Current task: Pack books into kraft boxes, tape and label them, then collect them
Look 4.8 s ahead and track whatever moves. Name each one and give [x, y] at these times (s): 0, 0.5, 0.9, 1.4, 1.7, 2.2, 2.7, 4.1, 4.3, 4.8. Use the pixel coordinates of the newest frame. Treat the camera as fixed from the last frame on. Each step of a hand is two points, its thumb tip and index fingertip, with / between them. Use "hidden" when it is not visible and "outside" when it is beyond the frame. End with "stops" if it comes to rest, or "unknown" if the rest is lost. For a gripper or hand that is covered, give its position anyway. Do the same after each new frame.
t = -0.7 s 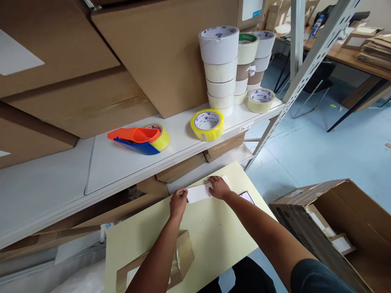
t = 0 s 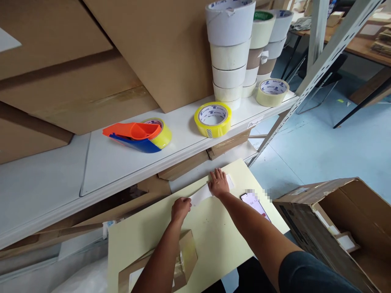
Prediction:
white adhesive label: [200, 195] [181, 209] [160, 241] outside outside outside outside outside outside outside
left hand: [189, 199]/[191, 204] [168, 209]/[169, 215] [130, 253]/[136, 250] outside outside unknown
right hand: [209, 181]/[211, 172] [209, 181]/[211, 173] [196, 189]/[195, 183] outside outside unknown

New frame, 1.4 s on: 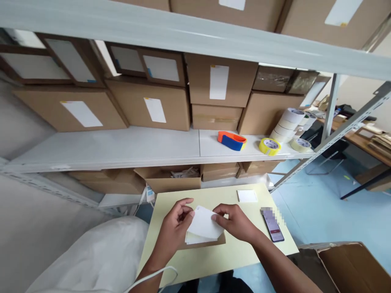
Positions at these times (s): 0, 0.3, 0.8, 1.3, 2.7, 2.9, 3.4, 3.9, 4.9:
white adhesive label: [205, 223] [181, 256] [157, 269] [155, 267] [164, 264] [165, 261] [183, 243] [182, 244] [180, 246]
left hand: [195, 211]/[193, 201] [175, 234]/[177, 219] [153, 249]/[161, 240] [154, 242]/[161, 234] [162, 240]/[166, 234] [164, 236]/[168, 230] [177, 250]/[182, 247] [174, 249]/[180, 247] [172, 247]/[177, 248]
right hand: [213, 216]/[210, 221] [184, 233]/[187, 234] [174, 250]/[178, 244] [179, 251]/[180, 254] [189, 259]/[190, 259] [185, 261]/[188, 260] [181, 247]/[186, 252] [179, 247]/[180, 250] [179, 250]/[177, 255]

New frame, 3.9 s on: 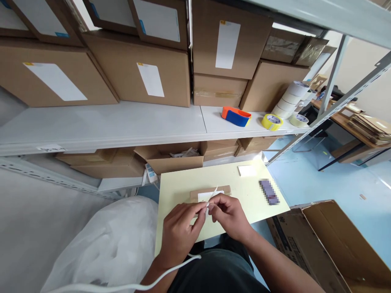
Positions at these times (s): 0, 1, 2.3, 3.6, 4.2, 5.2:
white adhesive label: [209, 203] [207, 206] [124, 215] [217, 213] [213, 200] [213, 201]
left hand: [203, 208]/[208, 206] [200, 207]/[203, 208] [105, 227]/[108, 235] [209, 214]/[208, 214] [207, 200]/[204, 206] [205, 201]/[203, 206]

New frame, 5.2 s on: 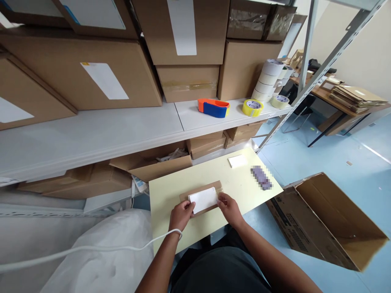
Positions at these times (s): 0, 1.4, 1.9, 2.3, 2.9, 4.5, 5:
small taped kraft box: [202, 199] [202, 199] [202, 199] [202, 199] [202, 199] [255, 185] [293, 225]
white adhesive label: [203, 200] [195, 194] [196, 200] [196, 200] [199, 194] [237, 189] [280, 227]
left hand: [195, 202]/[195, 208] [202, 210]/[206, 194] [197, 214]/[201, 196] [195, 213]/[199, 196] [200, 206]/[202, 189] unknown
right hand: [218, 202]/[216, 195] [206, 210]/[199, 193] [210, 207]/[208, 189] [211, 205]/[206, 190] [205, 208]/[202, 191] [325, 205]/[327, 194] [389, 255]/[386, 249]

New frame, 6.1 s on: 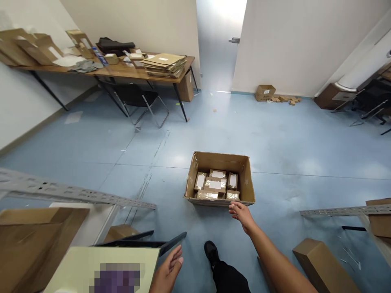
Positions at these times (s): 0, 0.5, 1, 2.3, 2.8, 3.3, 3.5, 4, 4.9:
left hand: [183, 257]/[182, 247] outside/[142, 284] unknown
right hand: [231, 205]/[230, 203] [189, 231]/[192, 222] outside unknown

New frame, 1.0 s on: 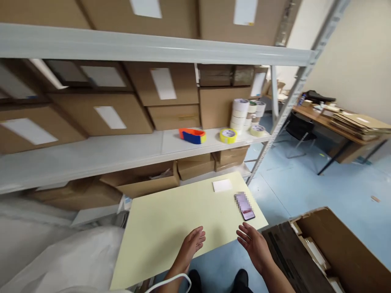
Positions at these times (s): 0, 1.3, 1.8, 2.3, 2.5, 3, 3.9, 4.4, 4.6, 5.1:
left hand: [201, 229]/[204, 228] outside unknown

